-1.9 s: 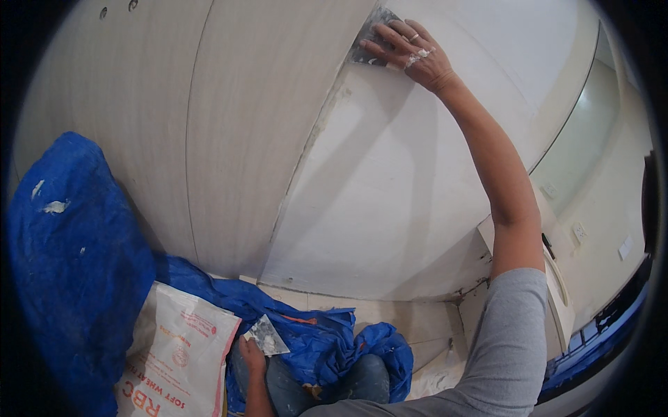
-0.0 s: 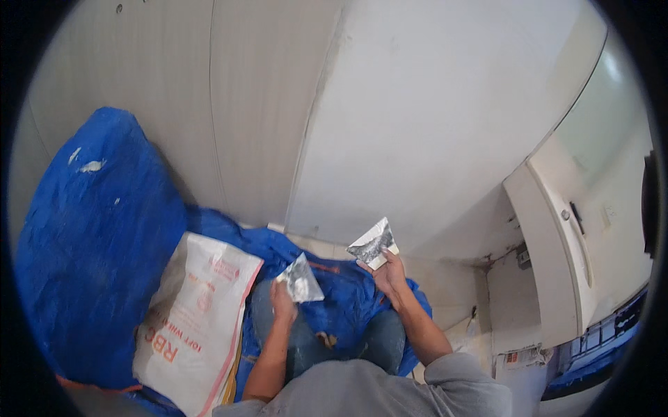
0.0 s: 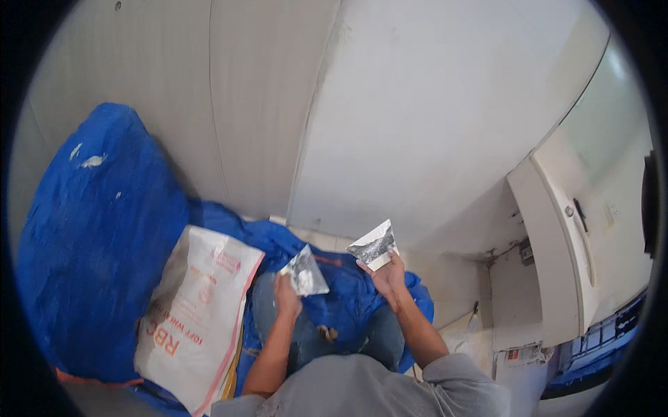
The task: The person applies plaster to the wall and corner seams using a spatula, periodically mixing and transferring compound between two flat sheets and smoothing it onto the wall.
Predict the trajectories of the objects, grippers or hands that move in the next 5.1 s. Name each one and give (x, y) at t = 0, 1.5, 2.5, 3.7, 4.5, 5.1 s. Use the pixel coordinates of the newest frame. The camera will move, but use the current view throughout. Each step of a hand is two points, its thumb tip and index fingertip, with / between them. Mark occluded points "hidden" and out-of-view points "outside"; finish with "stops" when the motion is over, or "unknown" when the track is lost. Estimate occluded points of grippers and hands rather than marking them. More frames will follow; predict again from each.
metal putty scraper with cream handle: (375, 245) (369, 285) (355, 274) (370, 299) (379, 302) (372, 311)
metal putty scraper with cream handle: (304, 272) (337, 284) (334, 263) (339, 289) (341, 292) (334, 285)
left hand: (289, 274)/(293, 266) (329, 265)/(336, 258) (320, 267)/(327, 258) (334, 274)/(341, 272) (328, 280)/(336, 279) (321, 274)/(330, 273)
right hand: (390, 245)/(377, 236) (378, 311)/(365, 302) (374, 288)/(362, 272) (397, 307)/(374, 306) (406, 299)/(387, 302) (396, 309)/(377, 313)

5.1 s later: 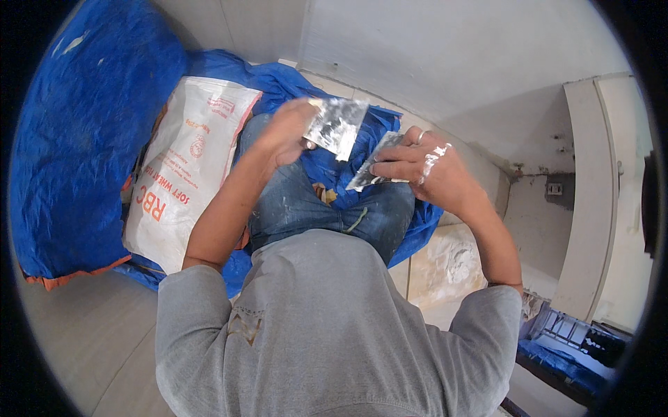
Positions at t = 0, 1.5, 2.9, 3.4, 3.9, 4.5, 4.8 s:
metal putty scraper with cream handle: (378, 164) (355, 129) (381, 143) (376, 164) (375, 153) (374, 155) (402, 102)
metal putty scraper with cream handle: (336, 125) (333, 121) (328, 122) (339, 147) (334, 151) (326, 129) (310, 119)
left hand: (321, 107)/(334, 108) (315, 121)/(326, 114) (300, 113)/(310, 108) (331, 127)/(343, 124) (333, 129)/(342, 124) (311, 115)/(325, 111) (299, 110)/(311, 106)
right hand: (409, 170)/(384, 167) (376, 155)/(371, 131) (397, 173)/(390, 149) (401, 184)/(377, 173) (410, 169)/(379, 159) (408, 161)/(391, 151) (430, 101)/(403, 88)

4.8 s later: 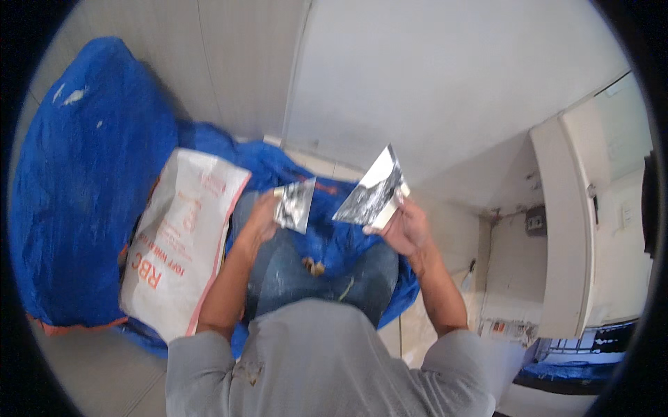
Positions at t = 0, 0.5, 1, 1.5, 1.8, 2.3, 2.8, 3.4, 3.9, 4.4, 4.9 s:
metal putty scraper with cream handle: (376, 193) outside outside outside outside outside outside outside hidden hidden hidden
metal putty scraper with cream handle: (295, 204) (316, 212) (316, 210) (314, 212) (314, 211) (317, 212) (315, 211) (317, 211) (316, 209) (317, 215) (317, 210)
left hand: (285, 197)/(295, 192) (305, 204)/(312, 201) stops
right hand: (400, 190)/(377, 179) outside outside outside outside outside outside outside outside unknown

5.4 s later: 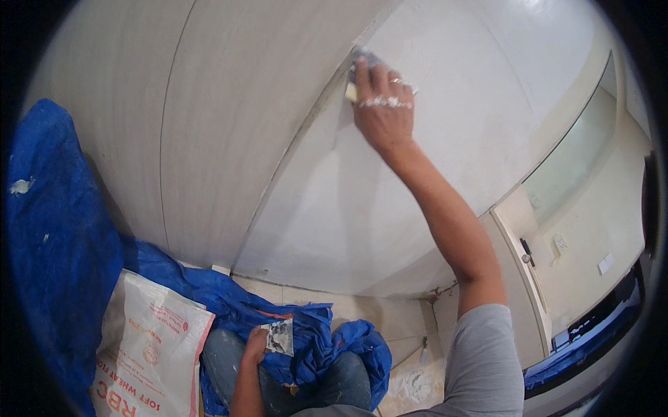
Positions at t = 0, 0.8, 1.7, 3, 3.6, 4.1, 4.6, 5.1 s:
metal putty scraper with cream handle: (372, 75) (423, 13) (371, 76) (394, 54) (336, 138) (337, 112) (378, 124) (333, 138)
right hand: (366, 91)/(365, 62) (428, 27)/(428, 8) (376, 95)/(353, 88) (406, 77)/(392, 47) (341, 156)/(321, 150) (342, 130)/(320, 123) (385, 134)/(367, 115) (337, 152)/(328, 123)

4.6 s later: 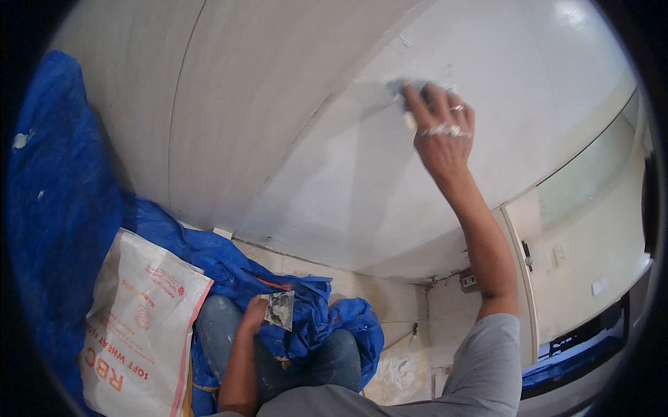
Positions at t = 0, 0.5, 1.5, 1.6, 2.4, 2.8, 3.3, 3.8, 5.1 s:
metal putty scraper with cream handle: (417, 98) (366, 105) (315, 322) (317, 321) (360, 349) (357, 344) (343, 351) (337, 293) (326, 119)
metal putty scraper with cream handle: (278, 309) (279, 308) (288, 309) (288, 310) (313, 327) (313, 330) (308, 331) (239, 303) (228, 301)
left hand: (267, 301)/(274, 299) (267, 300)/(274, 298) (274, 310)/(277, 301) (273, 310)/(276, 300) (295, 327)/(299, 318) (297, 328)/(299, 319) (290, 333)/(294, 323) (220, 308)/(216, 296) (213, 301)/(206, 293)
right hand: (422, 109)/(408, 86) (367, 120)/(364, 88) (327, 335)/(322, 321) (331, 334)/(324, 321) (370, 345)/(364, 338) (363, 343)/(359, 335) (350, 348)/(347, 337) (348, 307)/(352, 301) (331, 122)/(336, 127)

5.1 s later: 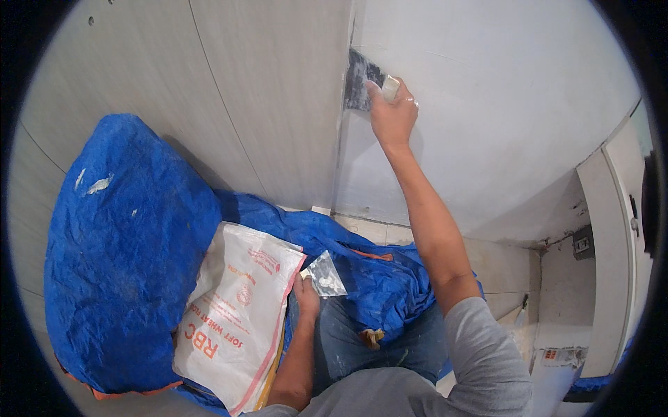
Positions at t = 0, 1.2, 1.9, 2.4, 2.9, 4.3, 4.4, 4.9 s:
metal putty scraper with cream handle: (365, 81) (366, 87) (376, 87) (383, 68) (377, 93) (373, 56) (371, 55) (400, 48)
right hand: (370, 83)/(380, 85) (366, 88)/(378, 94) (380, 88)/(391, 95) (382, 67)/(399, 68) (383, 94)/(394, 95) (375, 55)/(390, 60) (372, 53)/(387, 59) (404, 49)/(420, 57)

